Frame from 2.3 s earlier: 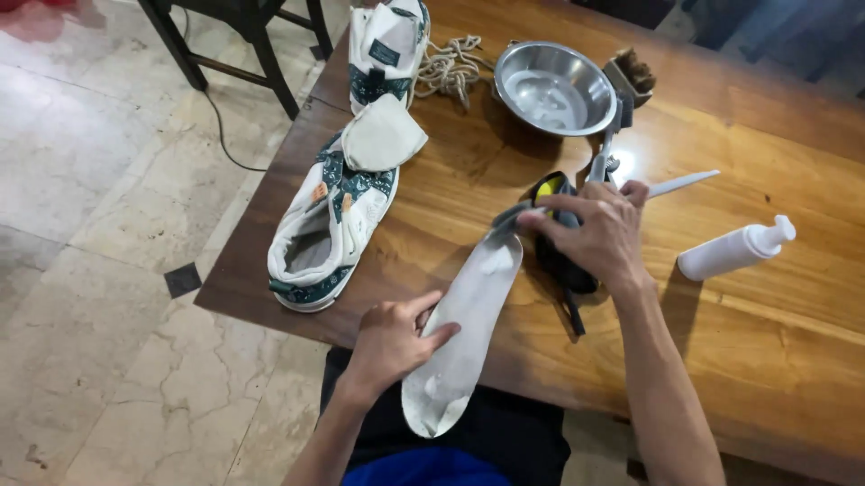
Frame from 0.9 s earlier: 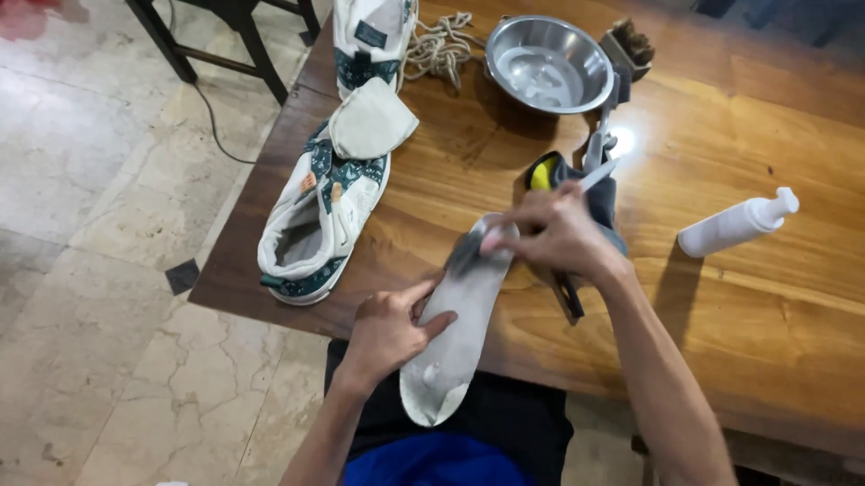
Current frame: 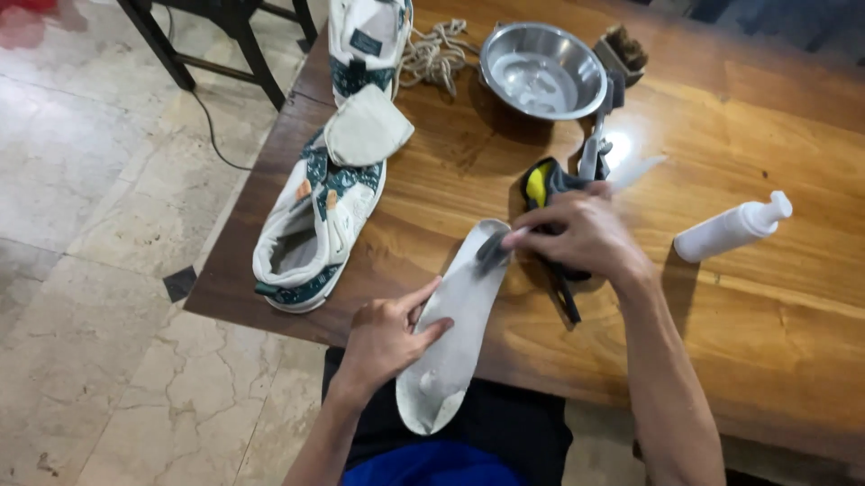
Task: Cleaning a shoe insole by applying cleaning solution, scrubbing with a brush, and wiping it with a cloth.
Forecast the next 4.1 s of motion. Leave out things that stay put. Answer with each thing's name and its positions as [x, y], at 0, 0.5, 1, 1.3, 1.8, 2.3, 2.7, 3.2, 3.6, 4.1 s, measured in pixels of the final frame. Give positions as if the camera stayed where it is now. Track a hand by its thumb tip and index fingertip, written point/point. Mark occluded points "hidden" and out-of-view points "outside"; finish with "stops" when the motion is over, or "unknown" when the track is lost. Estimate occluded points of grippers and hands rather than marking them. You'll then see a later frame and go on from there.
long-handled grey scrub brush: [574, 207] [544, 233] [545, 212] [555, 231] [629, 185] [635, 148] [618, 143] [618, 156] stops
dark grey and yellow cloth: [560, 205] [560, 205] [560, 205] [560, 205] [560, 205] [560, 205] [560, 205] [573, 216] [601, 173] [493, 213]
left hand: [446, 327]/[439, 281] [447, 325]/[438, 280] [450, 323]/[437, 302] [446, 326]/[440, 279] stops
right hand: [506, 255]/[509, 237] [503, 278]/[504, 253] [489, 252]/[496, 228] [503, 264]/[513, 242] [541, 201]/[556, 182] [606, 123]/[612, 108] [593, 139]/[610, 118] [581, 222]/[609, 227] [671, 168]/[672, 197] [520, 220]/[529, 223]

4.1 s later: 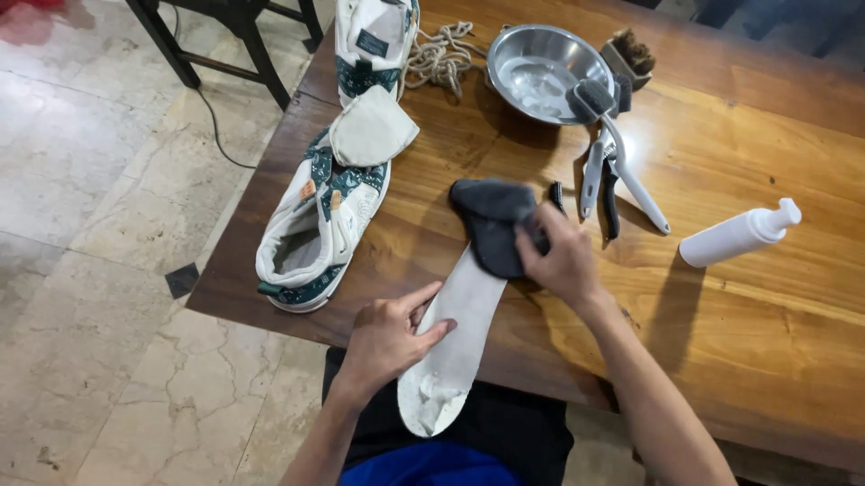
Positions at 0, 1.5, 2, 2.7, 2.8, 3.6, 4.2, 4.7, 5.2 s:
dark grey and yellow cloth: [497, 224] [475, 258] [517, 206] [489, 274] [493, 257] [482, 271] [490, 278] [510, 228] [545, 221]
grey microfiber cloth: hidden hidden hidden [476, 35] [476, 35] [476, 35] [476, 35] [476, 35] [485, 16]
left hand: [451, 325]/[442, 284] [453, 322]/[427, 314] [451, 326]/[438, 302] [446, 328]/[439, 285] [444, 328]/[442, 281] [447, 328]/[443, 284] [448, 325]/[445, 278] [450, 335]/[432, 267] [468, 68]/[473, 50]
right hand: [523, 225]/[532, 228] [483, 290]/[467, 283] [523, 234]/[511, 211] [496, 310]/[468, 288] [496, 290]/[476, 268] [471, 311]/[466, 282] [477, 308]/[470, 293] [489, 265]/[482, 241] [529, 224]/[535, 199]

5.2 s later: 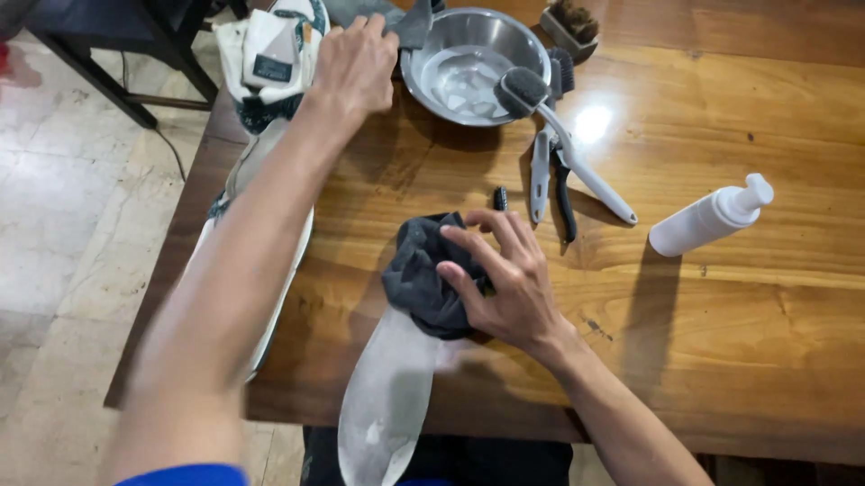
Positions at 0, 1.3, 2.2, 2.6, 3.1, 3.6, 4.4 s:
grey microfiber cloth: [378, 16] hidden [608, 214] [588, 224] [619, 218] [598, 230] [566, 232]
left hand: [378, 76]/[379, 55] outside [42, 204]/[25, 212] [40, 126]/[12, 96] [553, 273]/[564, 222] [540, 216]/[506, 192] [482, 175]/[479, 177]
right hand: [441, 264]/[446, 232] [465, 250]/[499, 183] [645, 197]/[601, 201] [665, 208]/[614, 201] [631, 213]/[644, 183] [568, 207]/[659, 183] [563, 226]/[648, 193]

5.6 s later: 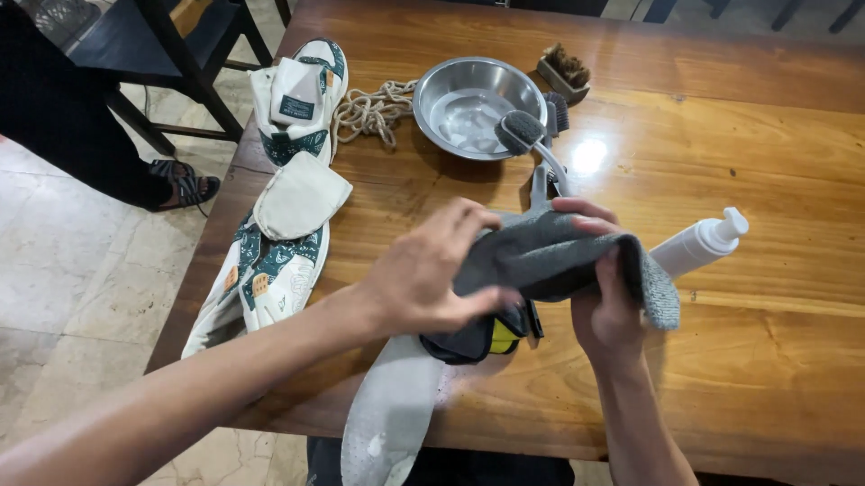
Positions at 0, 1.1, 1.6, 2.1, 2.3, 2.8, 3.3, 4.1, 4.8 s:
dark grey and yellow cloth: [470, 337] [470, 337] [470, 337] [470, 337] [470, 337] [470, 337] [470, 337] [434, 315] [491, 244]
grey microfiber cloth: [561, 259] [489, 318] [504, 310] [520, 278] [483, 299] [670, 142] [611, 169] stops
left hand: [505, 301]/[502, 231] [474, 335]/[470, 286] [450, 274]/[475, 274] [484, 239]/[460, 227] [498, 193]/[482, 216] [453, 391]/[450, 367] [406, 377]/[390, 344] [415, 382]/[391, 338] [407, 377]/[381, 337]
right hand: [610, 245]/[569, 220] [528, 287]/[518, 256] [564, 271]/[549, 266] [577, 257]/[556, 264] [523, 349]/[515, 279] [700, 141]/[721, 115] [455, 308]/[453, 274] [434, 305]/[430, 304] [499, 189]/[518, 191]

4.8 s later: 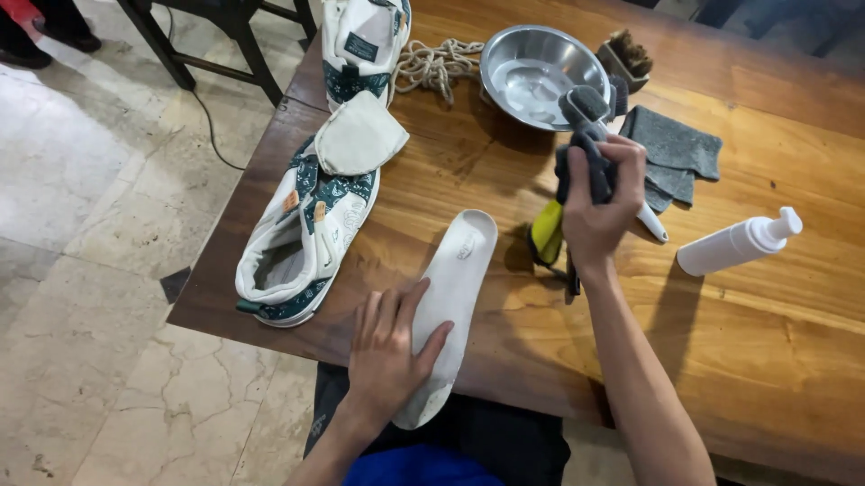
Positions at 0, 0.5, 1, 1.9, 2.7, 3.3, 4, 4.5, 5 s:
white shoe insole: [449, 313] [435, 296] [430, 275] [425, 291] [434, 293] [435, 295] [437, 299] [456, 300] [496, 305]
dark grey and yellow cloth: [573, 196] [515, 212] [515, 212] [529, 169] [540, 183] stops
white pump bottle: [735, 244] [735, 244] [740, 213] [531, 233] [480, 282] [482, 276] [762, 226] [750, 225] [750, 225]
left hand: [447, 324]/[426, 283] [418, 307]/[409, 261] [397, 294]/[395, 254] [398, 290]/[400, 256] [417, 295]/[410, 261] [417, 299]/[410, 267] [443, 272]/[483, 221] [443, 247]/[490, 242] [430, 333]/[432, 274]
right hand: [575, 150]/[593, 155] [606, 159]/[628, 139] [710, 205]/[797, 193] [503, 226]/[523, 198] [483, 301]/[454, 266] [481, 294]/[457, 255] [755, 213]/[811, 205] [757, 206]/[823, 183] [617, 195]/[626, 176]

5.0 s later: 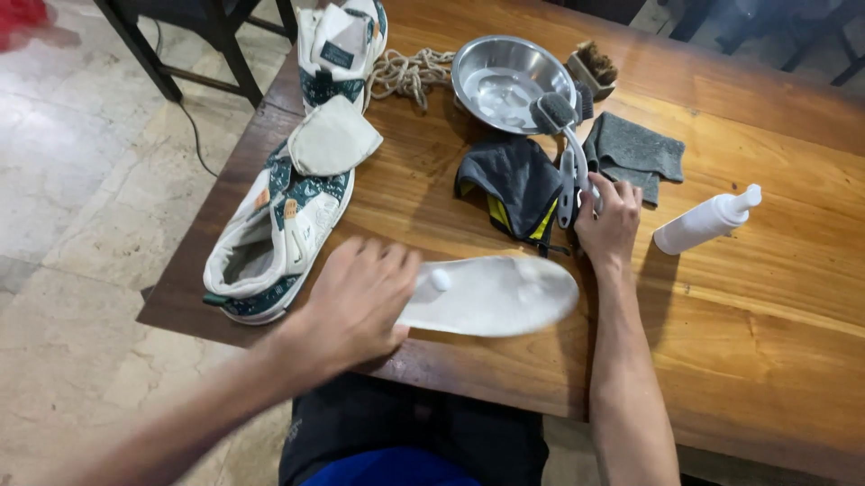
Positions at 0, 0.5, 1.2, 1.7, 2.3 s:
white shoe insole: [459, 297] [428, 292] stops
long-handled grey scrub brush: [581, 165] [598, 169] [561, 205] [506, 253] [509, 240]
left hand: [401, 330]/[403, 272] [420, 341]/[390, 280] [398, 317]/[394, 286] [399, 327]/[393, 289] [395, 324]/[384, 301]
right hand: [585, 195]/[592, 178] [589, 181]/[607, 158] [550, 200]/[542, 179] [484, 261]/[460, 256] [514, 250]/[469, 226]

